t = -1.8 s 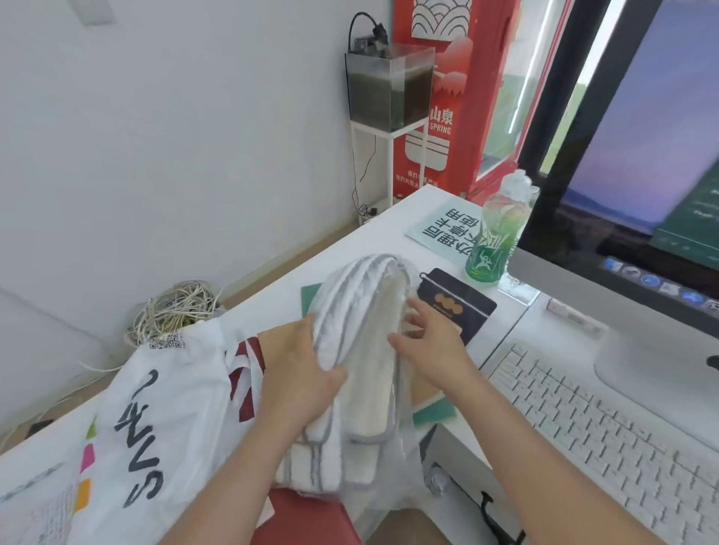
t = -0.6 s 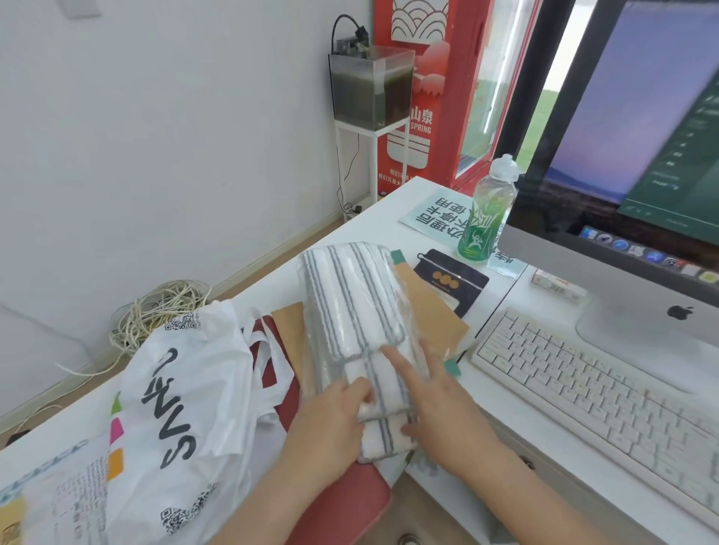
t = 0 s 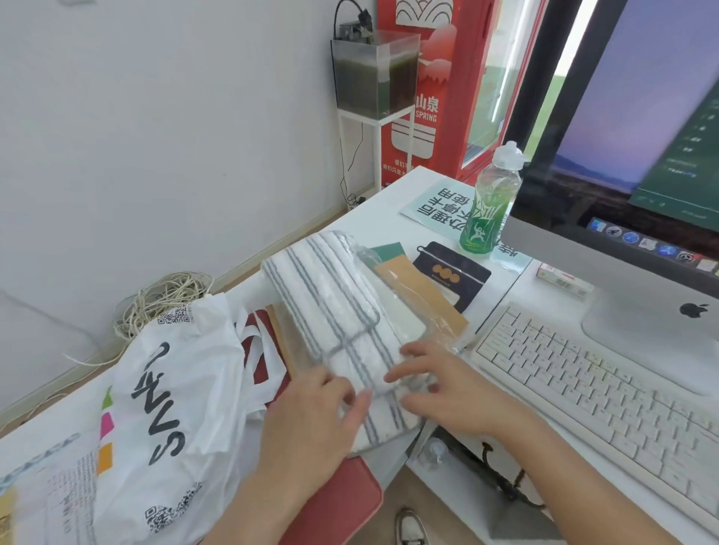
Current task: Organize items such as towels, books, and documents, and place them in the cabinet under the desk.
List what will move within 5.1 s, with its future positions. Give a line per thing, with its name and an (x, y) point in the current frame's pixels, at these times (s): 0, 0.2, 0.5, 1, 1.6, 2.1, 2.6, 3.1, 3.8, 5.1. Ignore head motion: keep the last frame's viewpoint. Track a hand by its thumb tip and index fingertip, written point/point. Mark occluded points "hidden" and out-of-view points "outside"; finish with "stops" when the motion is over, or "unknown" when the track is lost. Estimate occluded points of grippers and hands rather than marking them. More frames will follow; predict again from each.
striped towels in clear plastic wrap: (346, 335) (340, 334) (344, 338) (379, 220) stops
brown paper envelope: (421, 298) (421, 298) (421, 298) (421, 298) (368, 343) (396, 296) (355, 330) (303, 396) (353, 491) (317, 519)
white SANFU bag: (174, 416) (174, 416) (174, 416) (174, 416) (174, 416) (174, 416) (174, 416) (43, 396) (305, 379) (222, 339)
white printed paper sheet: (54, 500) (54, 500) (54, 500) (54, 500) (54, 500) (54, 500) (54, 500) (54, 500) (132, 511) (305, 518)
left hand: (373, 388)/(359, 392) (376, 374)/(370, 333) (355, 360)/(321, 308) (371, 231)/(364, 190) (346, 257)/(355, 224) (359, 393)/(362, 330) (289, 509)/(286, 427) outside (135, 449)/(154, 405) (164, 506)/(115, 484)
right hand: (399, 393)/(381, 379) (376, 370)/(379, 371) (364, 312)/(395, 265) (390, 207)/(401, 207) (414, 301)/(426, 282) (433, 235)/(425, 241) (361, 342)/(335, 336) (300, 394)/(286, 325) (322, 375)/(329, 329) (251, 347)/(266, 285)

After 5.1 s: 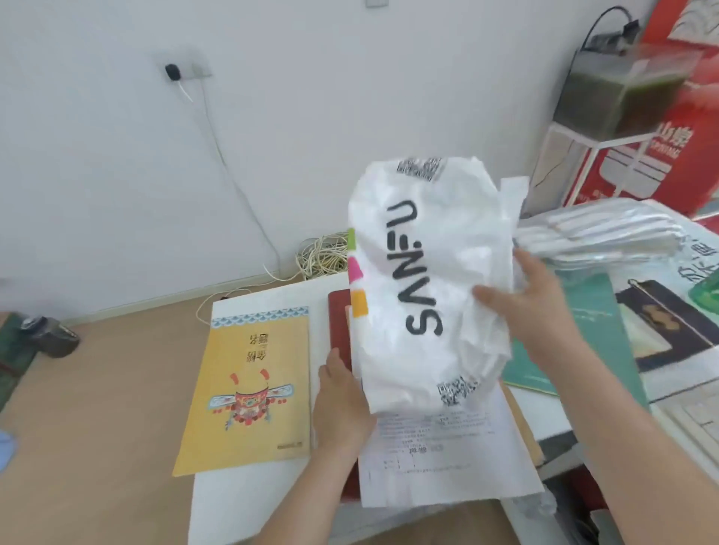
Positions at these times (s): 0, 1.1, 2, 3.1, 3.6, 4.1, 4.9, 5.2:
white SANFU bag: (433, 281) (266, 367) stops
white printed paper sheet: (444, 449) (459, 348) (513, 327) (540, 335) (540, 335) (540, 335) hidden hidden
yellow illustrated booklet: (249, 391) (406, 386) (422, 382) (417, 370) (417, 370) (417, 370) hidden hidden
green A4 notepad: (584, 331) (584, 331) (584, 331) (649, 302) outside (443, 388) (433, 378) (433, 378)
dark zip pouch with window: (663, 326) (663, 326) (663, 326) (663, 326) (638, 335) (612, 345) (438, 364) (419, 373)
left hand: (365, 374)/(338, 344) (361, 402)/(355, 363) (363, 398)/(365, 352) (543, 380)/(555, 340) (577, 375)/(557, 322) (397, 414)/(388, 374) (398, 392)/(358, 364) (433, 430)/(357, 365)
right hand: (478, 290)/(502, 249) (462, 380)/(455, 357) (490, 352)/(483, 329) (632, 341)/(624, 332) outside/(676, 329) (524, 374)/(552, 328) (434, 400)/(430, 366) (452, 379)/(476, 362)

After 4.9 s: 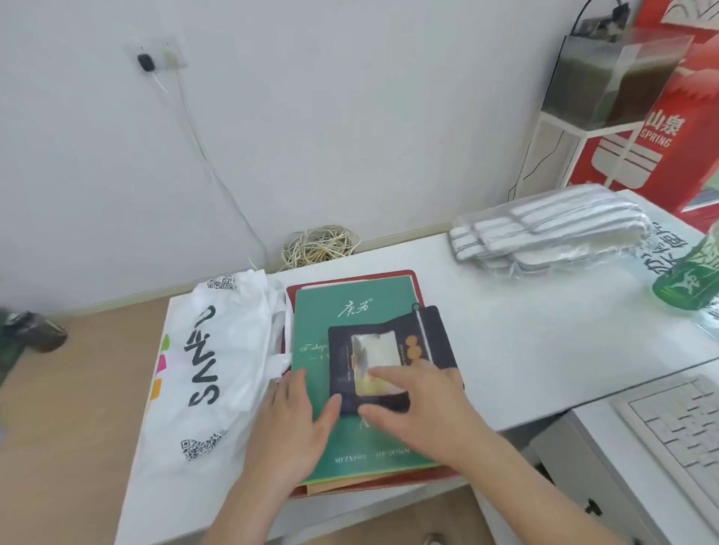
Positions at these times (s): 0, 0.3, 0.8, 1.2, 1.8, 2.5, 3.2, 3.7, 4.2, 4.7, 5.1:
brown paper envelope: (343, 483) (343, 483) (381, 474) (410, 467) outside hidden hidden hidden (392, 476) (399, 466) hidden
green A4 notepad: (359, 376) (359, 376) (368, 380) (377, 374) outside outside (387, 501) (393, 468) (384, 433) (384, 423) (392, 455)
dark zip pouch with window: (390, 362) (377, 371) (380, 374) (388, 369) (481, 544) outside (400, 496) (393, 454) (388, 418) (390, 416) hidden
dark red folder: (388, 480) (388, 480) (376, 476) (395, 475) outside outside outside (390, 529) (372, 471) (376, 457) (342, 458)
left hand: (336, 392)/(301, 363) (369, 431)/(301, 364) (345, 477)/(307, 390) (349, 415)/(308, 382) outside/(345, 502) outside outside/(335, 514) (362, 541)/(345, 475) (363, 490)/(344, 455) (373, 486)/(366, 439) (502, 540)/(521, 537)
right hand: (364, 401)/(368, 365) (395, 379)/(426, 361) (418, 476)/(442, 348) (424, 378)/(458, 364) outside outside (421, 517)/(427, 504) (410, 468)/(447, 437) (439, 465)/(437, 451) (430, 460)/(429, 429) (501, 524)/(501, 467)

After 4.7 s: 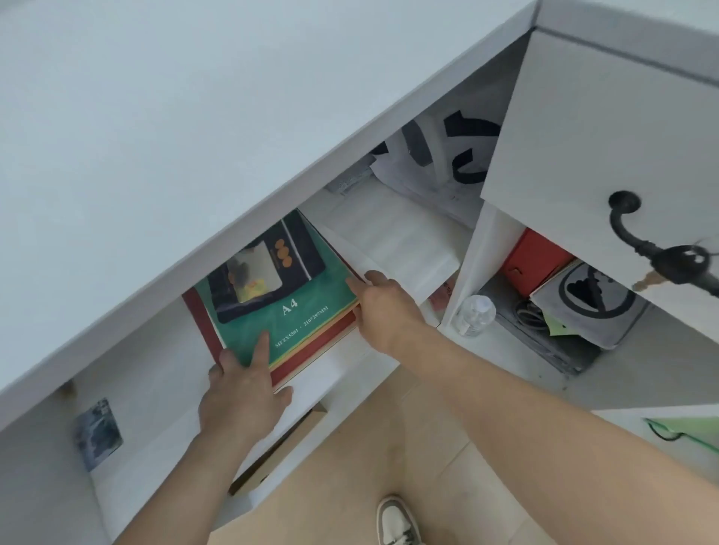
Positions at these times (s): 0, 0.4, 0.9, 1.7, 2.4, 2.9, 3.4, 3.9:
green A4 notepad: (275, 292) (271, 316) stops
dark red folder: (311, 351) (266, 373) stops
green dish soap bottle: outside outside outside outside outside outside hidden (529, 384)
left hand: (295, 382)/(260, 328) (502, 287)/(556, 250) unknown
right hand: (363, 310)/(348, 272) (481, 281)/(440, 167) unknown

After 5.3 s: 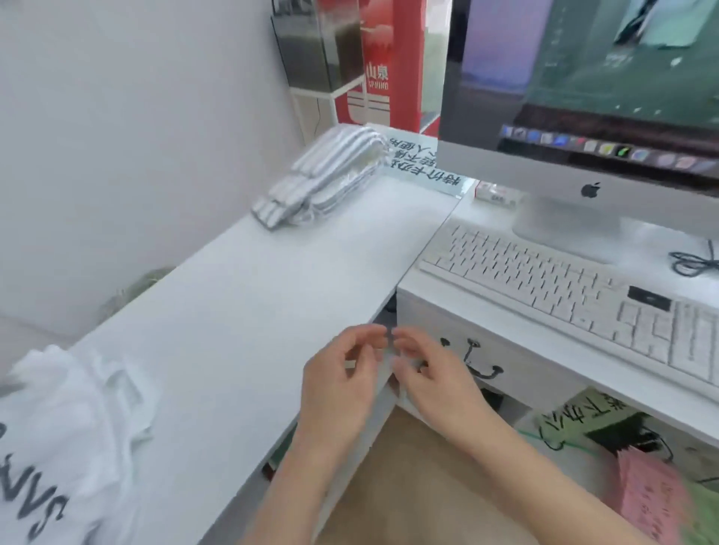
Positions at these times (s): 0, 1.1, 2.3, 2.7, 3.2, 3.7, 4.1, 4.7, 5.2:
striped towels in clear plastic wrap: (324, 176) (317, 175) (198, 408) outside (245, 536) outside outside outside (265, 524)
white SANFU bag: (67, 449) (67, 449) outside (231, 394) (208, 394) (319, 431) outside outside (213, 523)
left hand: (367, 347)/(393, 333) (307, 208)/(313, 216) outside (124, 437)/(114, 405) (190, 428)/(142, 401) (303, 483)/(243, 451) outside outside/(196, 539) outside/(242, 520)
right hand: (393, 359)/(388, 324) (310, 179)/(340, 190) (204, 393)/(223, 370) (224, 344)/(234, 354) (205, 405)/(203, 334) (325, 461)/(311, 365) outside/(423, 523) (227, 534)/(227, 468) outside/(252, 498)

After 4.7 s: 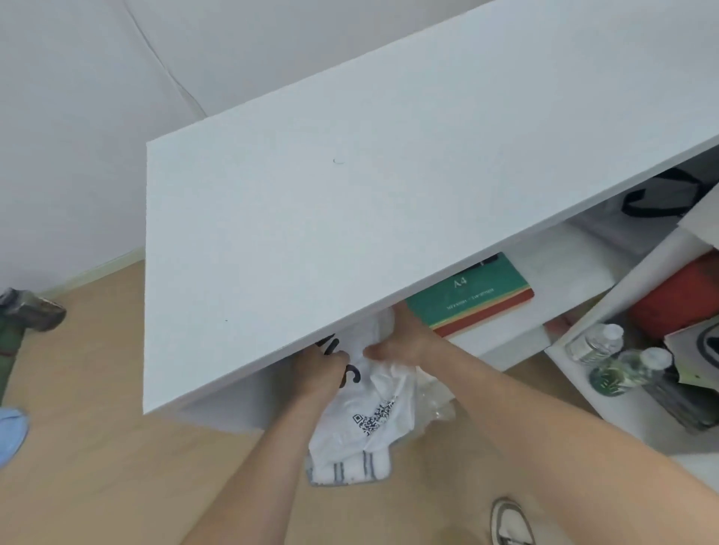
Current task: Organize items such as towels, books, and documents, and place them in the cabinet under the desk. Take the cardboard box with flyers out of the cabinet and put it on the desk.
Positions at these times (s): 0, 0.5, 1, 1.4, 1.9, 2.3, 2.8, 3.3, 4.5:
striped towels in clear plastic wrap: (354, 466) (388, 372) (373, 364) (338, 398) (338, 398) (338, 398) (338, 398) (338, 398) hidden
white SANFU bag: (359, 388) (343, 344) (337, 336) (340, 343) stops
cardboard box with flyers: (387, 420) (387, 420) (387, 420) (387, 420) (383, 388) (399, 426) (495, 526) hidden (592, 52)
left hand: (341, 358)/(334, 337) (349, 409)/(373, 351) (367, 407)/(363, 344) (404, 435)/(416, 424) (379, 421)/(378, 404) (395, 497)/(409, 487) outside/(423, 493) outside (549, 103)/(548, 78)
right hand: (364, 351)/(378, 293) (387, 384)/(390, 336) (385, 381)/(374, 325) (492, 441)/(481, 393) (438, 423)/(447, 392) (455, 447)/(449, 444) outside unknown

